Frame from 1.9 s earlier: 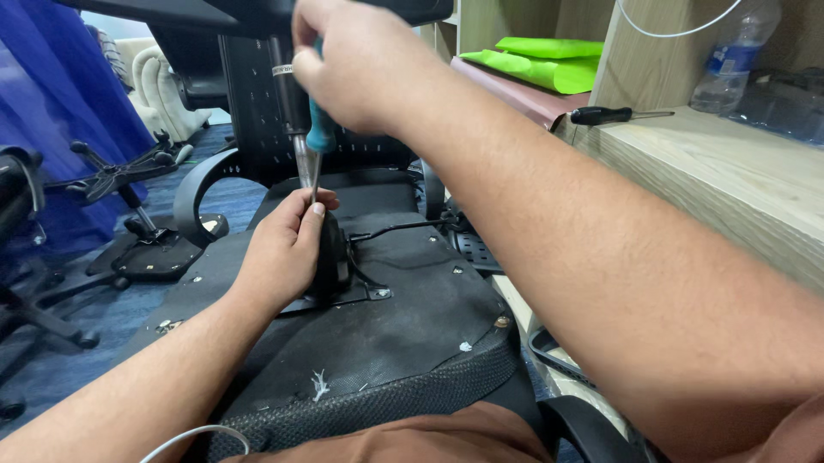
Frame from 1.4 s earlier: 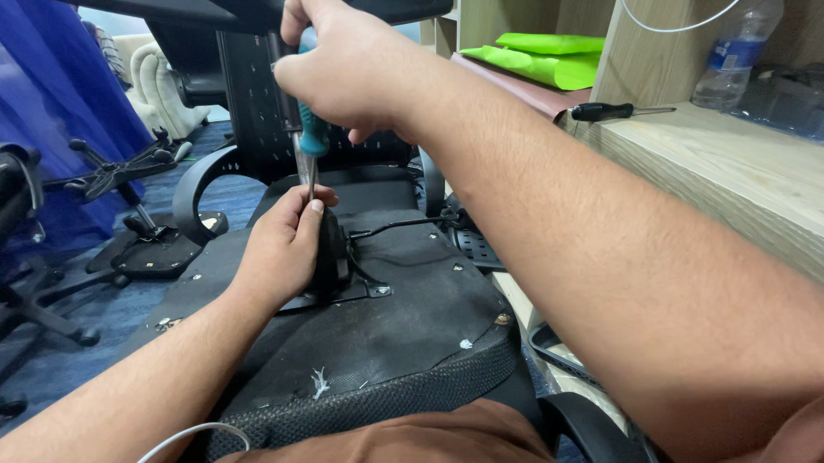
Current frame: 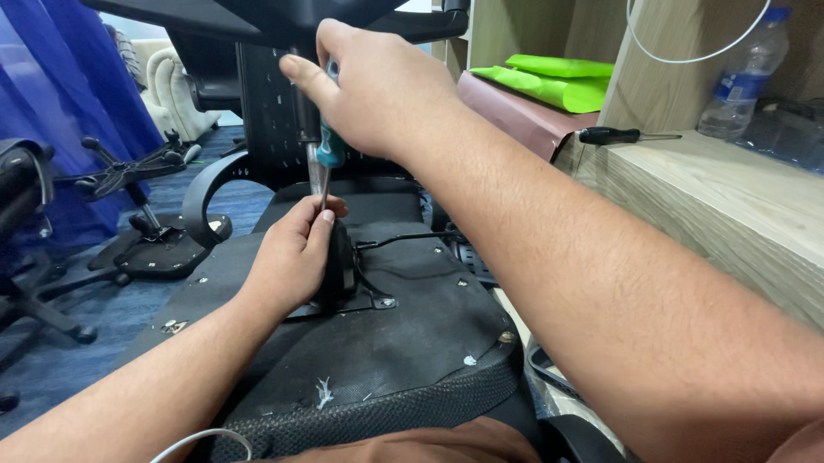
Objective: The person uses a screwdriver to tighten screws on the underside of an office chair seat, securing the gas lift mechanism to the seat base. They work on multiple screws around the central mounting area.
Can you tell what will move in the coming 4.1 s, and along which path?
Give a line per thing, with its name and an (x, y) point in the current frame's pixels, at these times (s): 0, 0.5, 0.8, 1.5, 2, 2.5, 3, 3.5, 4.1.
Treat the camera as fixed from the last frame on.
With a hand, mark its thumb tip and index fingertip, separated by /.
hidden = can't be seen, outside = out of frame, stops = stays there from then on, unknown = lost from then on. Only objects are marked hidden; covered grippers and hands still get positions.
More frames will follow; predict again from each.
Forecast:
left hand: (327, 217)/(339, 209) (328, 216)/(339, 208) (328, 216)/(338, 207) (341, 228)/(338, 206) stops
right hand: (291, 65)/(323, 50) (312, 84)/(327, 46) (301, 69)/(332, 60) (319, 84)/(344, 70) (299, 65)/(331, 55) (302, 68)/(331, 64) (303, 74)/(326, 67) (312, 84)/(323, 68) (302, 73)/(325, 63)

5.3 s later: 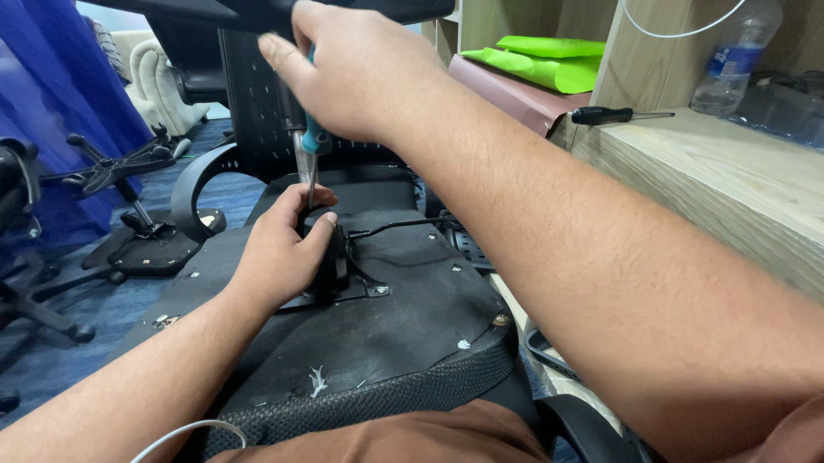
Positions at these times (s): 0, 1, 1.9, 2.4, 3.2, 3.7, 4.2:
right hand: (267, 44)/(304, 45) (290, 65)/(307, 40) (286, 61)/(302, 40) (285, 59)/(317, 49) (286, 56)/(304, 40) (279, 45)/(305, 36) (281, 51)/(310, 44)

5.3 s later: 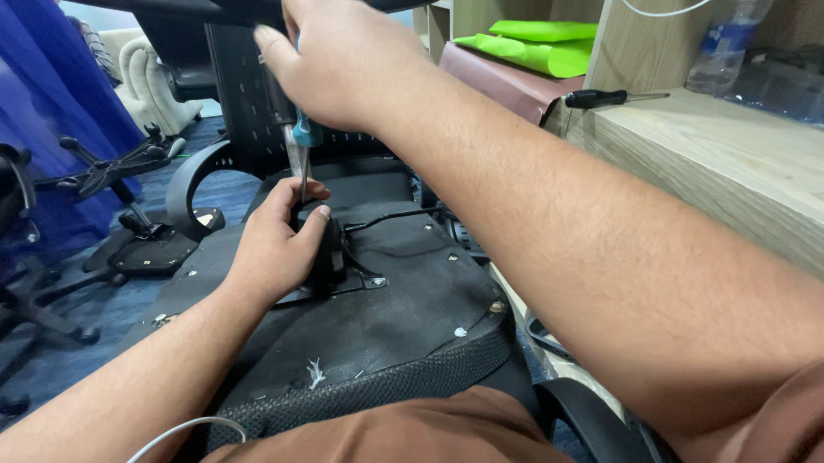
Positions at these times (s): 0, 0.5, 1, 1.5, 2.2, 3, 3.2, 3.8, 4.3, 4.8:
right hand: (272, 46)/(298, 40) (261, 44)/(300, 41) (262, 46)/(290, 41) (263, 45)/(285, 38) (280, 61)/(291, 47) (291, 67)/(303, 48) (246, 29)/(279, 18) (290, 70)/(298, 52) (282, 57)/(301, 55) (277, 52)/(297, 55)

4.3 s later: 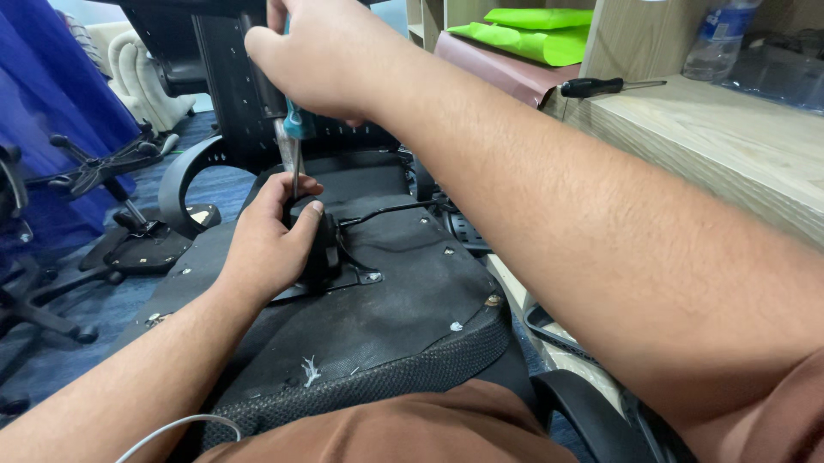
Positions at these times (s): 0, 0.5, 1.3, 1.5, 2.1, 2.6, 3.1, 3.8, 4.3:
right hand: (270, 47)/(291, 44) (265, 42)/(287, 44) (252, 36)/(277, 31) (267, 53)/(286, 39) (267, 42)/(291, 46) (242, 23)/(276, 21) (259, 38)/(278, 30) (260, 42)/(293, 35) (264, 52)/(281, 40)

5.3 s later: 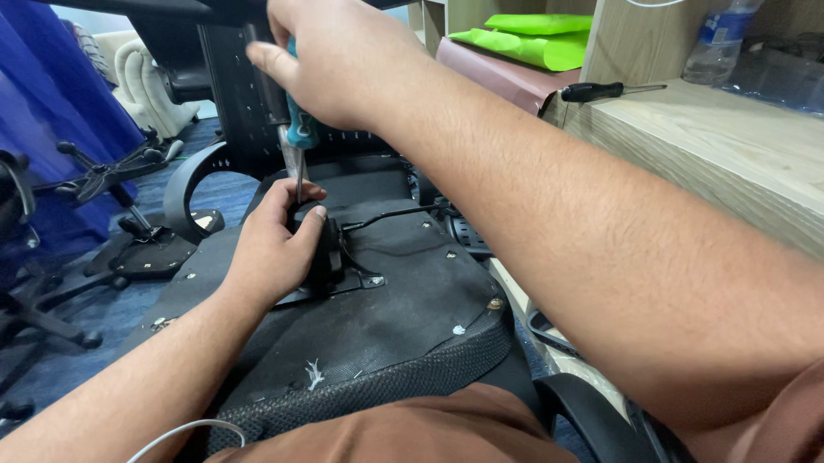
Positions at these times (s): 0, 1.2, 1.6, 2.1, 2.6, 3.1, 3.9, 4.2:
right hand: (248, 51)/(281, 36) (262, 62)/(280, 39) (241, 35)/(289, 51) (260, 62)/(280, 39) (274, 70)/(279, 35) (273, 54)/(298, 57) (271, 62)/(292, 45) (262, 59)/(279, 27)

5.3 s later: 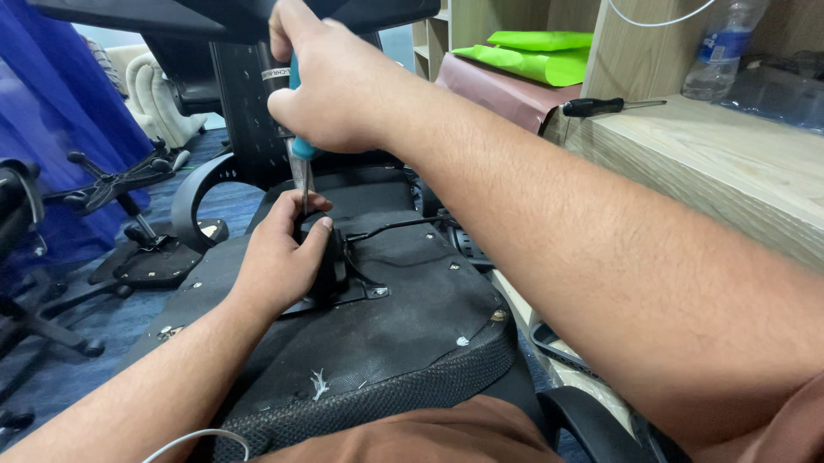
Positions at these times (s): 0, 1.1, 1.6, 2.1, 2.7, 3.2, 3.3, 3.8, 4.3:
teal-handled screwdriver: (304, 147) (304, 149) (301, 146) (295, 148) (380, 119) (439, 223) (426, 229) (422, 234) (420, 239)
left hand: (325, 222)/(319, 203) (323, 223)/(318, 205) (322, 223)/(317, 204) (321, 225)/(316, 207) (317, 228)/(273, 166) (372, 270)/(370, 209) (378, 280)/(378, 218) (384, 297)/(380, 240) (387, 306)/(398, 267)
right hand: (278, 90)/(286, 49) (272, 80)/(297, 59) (256, 64)/(287, 61) (271, 96)/(281, 62) (405, 63)/(422, 68) (456, 173)/(459, 197) (447, 180)/(448, 208) (444, 194)/(455, 205) (443, 203)/(458, 193)

